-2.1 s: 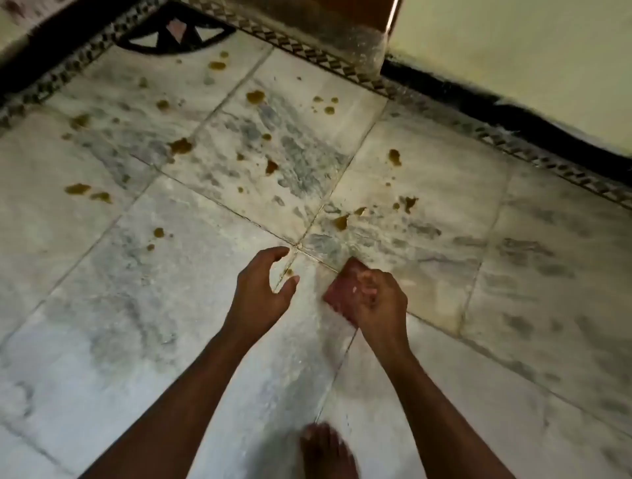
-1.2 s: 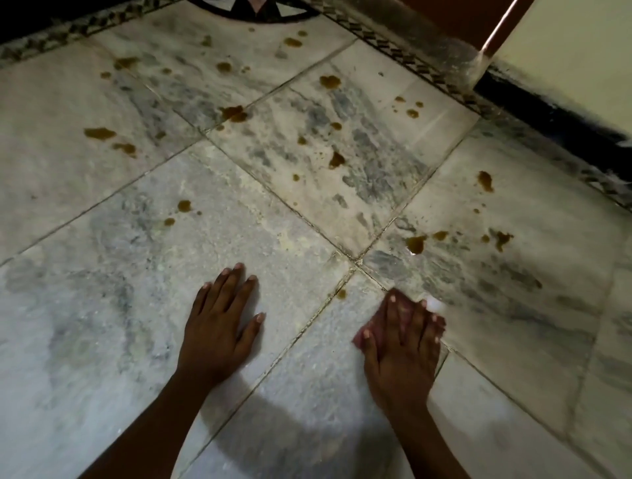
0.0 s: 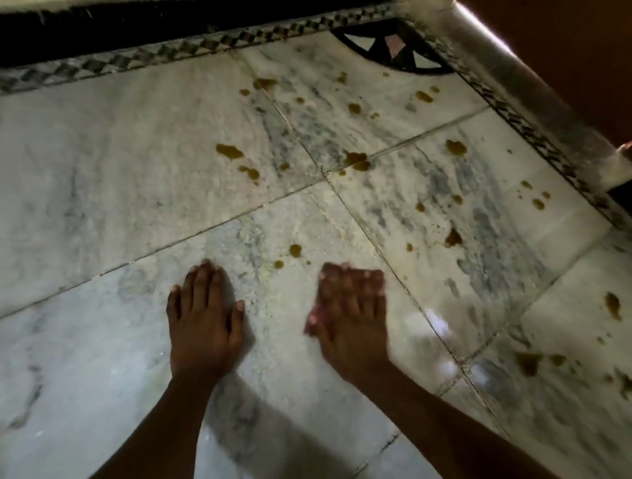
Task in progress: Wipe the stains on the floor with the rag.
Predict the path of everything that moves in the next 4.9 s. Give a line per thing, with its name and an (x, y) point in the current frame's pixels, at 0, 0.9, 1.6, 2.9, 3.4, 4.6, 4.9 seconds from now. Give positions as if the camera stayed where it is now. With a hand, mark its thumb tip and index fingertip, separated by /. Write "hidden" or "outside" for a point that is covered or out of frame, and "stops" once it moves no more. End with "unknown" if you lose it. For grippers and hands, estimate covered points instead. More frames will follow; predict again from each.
maroon rag: (348, 301) (328, 241) (313, 298) (314, 233) (291, 191) (253, 175) (255, 164)
left hand: (238, 301)/(214, 272) (238, 304)/(217, 270) (238, 303)/(216, 271) (185, 250)/(171, 217) (186, 253)/(170, 217) (189, 254)/(173, 220) (187, 255)/(173, 224)
right hand: (319, 316)/(332, 277) (294, 237)/(325, 216) (282, 315)/(302, 276) (277, 219)/(313, 206) (255, 182)/(289, 169) (220, 186)/(244, 158) (223, 166)/(247, 141)

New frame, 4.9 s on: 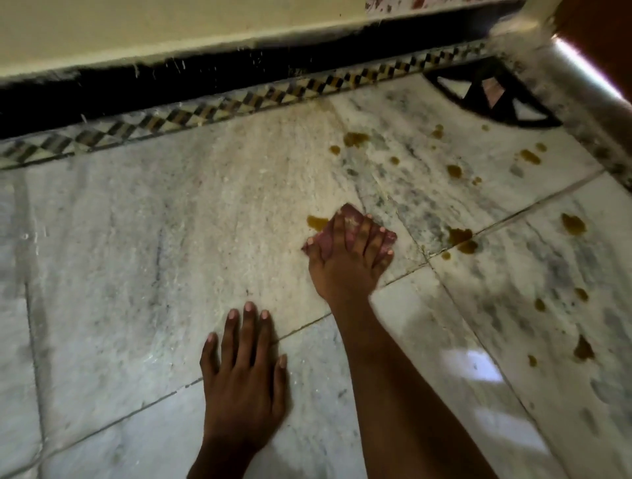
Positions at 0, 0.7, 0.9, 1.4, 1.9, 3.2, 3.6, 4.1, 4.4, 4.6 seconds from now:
maroon rag: (349, 242) (360, 238) (329, 196) (358, 195) (368, 202) (354, 182) (332, 166) (312, 160) (321, 124) (302, 158)
left hand: (278, 363)/(260, 318) (265, 237)/(252, 205) stops
right hand: (313, 244)/(340, 214) (329, 251)/(350, 217) (295, 203)/(319, 177) (324, 197)/(350, 173) (332, 193)/(371, 176) (326, 193)/(344, 164) (307, 180)/(319, 148) (289, 173)/(297, 144) (287, 119)/(314, 103) (277, 169)/(285, 141)

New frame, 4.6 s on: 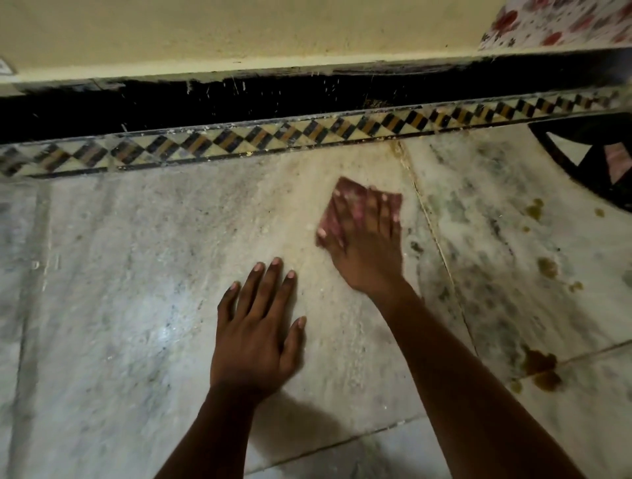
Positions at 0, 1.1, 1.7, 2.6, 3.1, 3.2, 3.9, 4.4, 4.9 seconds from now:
maroon rag: (360, 217) (419, 233) (439, 235) (422, 254) (426, 249) (430, 247) (428, 259) (434, 258) (426, 259)
right hand: (327, 226)/(345, 190) (393, 241)/(397, 210) (505, 211)/(460, 214) (458, 238)/(461, 227) (394, 258)/(394, 249) (406, 252)/(395, 250) (429, 244)/(426, 241) (447, 240)/(447, 244) (431, 251)/(420, 250)

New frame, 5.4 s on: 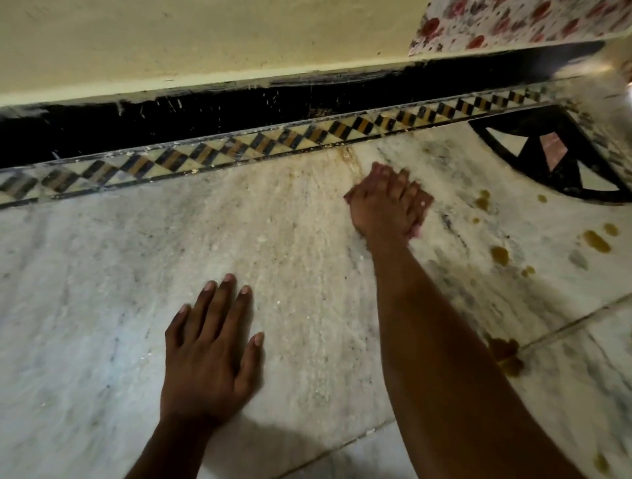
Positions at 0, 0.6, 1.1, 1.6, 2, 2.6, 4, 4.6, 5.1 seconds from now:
maroon rag: (390, 200) (390, 191) (384, 232) (429, 289) (450, 273) (447, 340) (492, 368) (503, 438) outside
left hand: (252, 336)/(241, 290) (254, 335)/(242, 288) (256, 337)/(247, 289) (391, 355)/(365, 306) (381, 351)/(356, 305) (379, 353)/(357, 307) (383, 352)/(359, 306) (391, 359)/(367, 313) (458, 474)/(454, 421)
right hand: (362, 185)/(390, 169) (356, 172)/(383, 158) (347, 228)/(358, 198) (404, 291)/(402, 258) (419, 268)/(424, 236) (419, 338)/(422, 300) (462, 346)/(484, 316) (471, 428)/(478, 384) outside/(530, 478)

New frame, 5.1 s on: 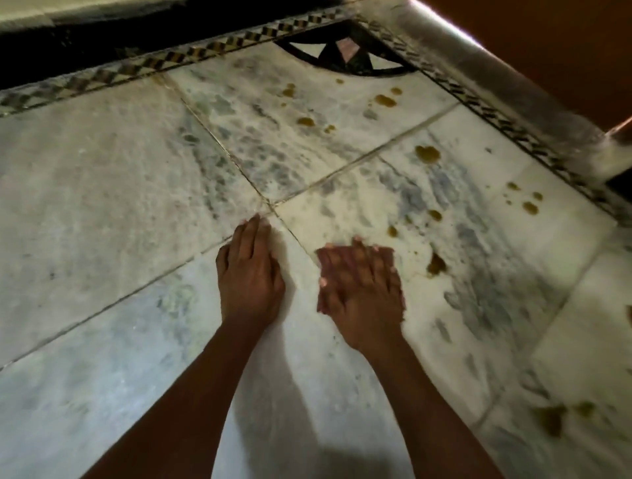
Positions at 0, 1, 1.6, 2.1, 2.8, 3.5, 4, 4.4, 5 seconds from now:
maroon rag: (358, 281) (434, 308) (467, 316) (505, 355) (487, 375) (592, 440) (599, 442) outside (590, 467)
left hand: (270, 257)/(259, 223) (314, 283)/(300, 255) (374, 324)/(348, 278) (373, 323)/(349, 279) (396, 334)/(366, 288) (466, 358)/(447, 312) (465, 356)/(448, 310) (468, 357)/(451, 312) (466, 361)/(450, 318)
right hand: (328, 281)/(331, 248) (401, 300)/(409, 268) (439, 296)/(456, 271) (473, 330)/(494, 303) (457, 358)/(466, 327) (562, 420)/(580, 388) (570, 413)/(596, 388) (514, 464)/(535, 420) (564, 435)/(587, 412)

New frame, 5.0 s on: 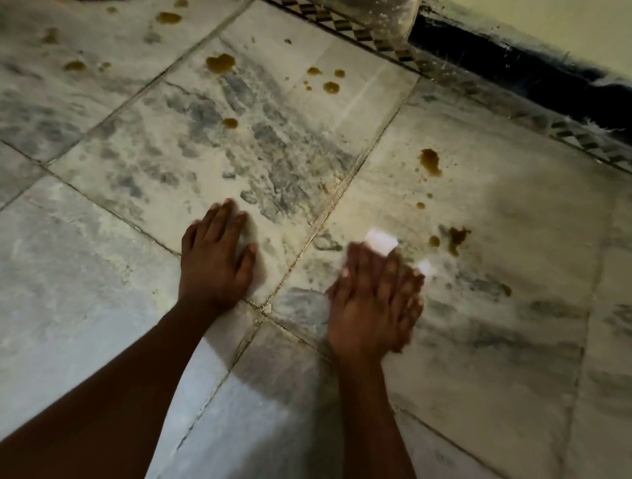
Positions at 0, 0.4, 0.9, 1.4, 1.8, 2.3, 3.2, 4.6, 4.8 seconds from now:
maroon rag: (376, 291) (369, 278) (405, 275) (455, 261) (385, 256) (352, 235) (331, 177) (347, 258) (361, 242)
left hand: (252, 243)/(241, 212) (289, 268)/(273, 228) (289, 267)/(272, 231) (290, 268)/(273, 232) (288, 268)/(271, 233) (285, 267)/(271, 232) (285, 266)/(271, 235) (280, 264)/(264, 226) (293, 230)/(289, 208)
right hand: (352, 275)/(374, 249) (341, 277)/(347, 242) (377, 271)/(388, 236) (430, 246)/(452, 222) (356, 257)/(360, 222) (318, 232)/(331, 198) (303, 173)/(307, 149) (340, 256)/(329, 237) (372, 210)/(351, 200)

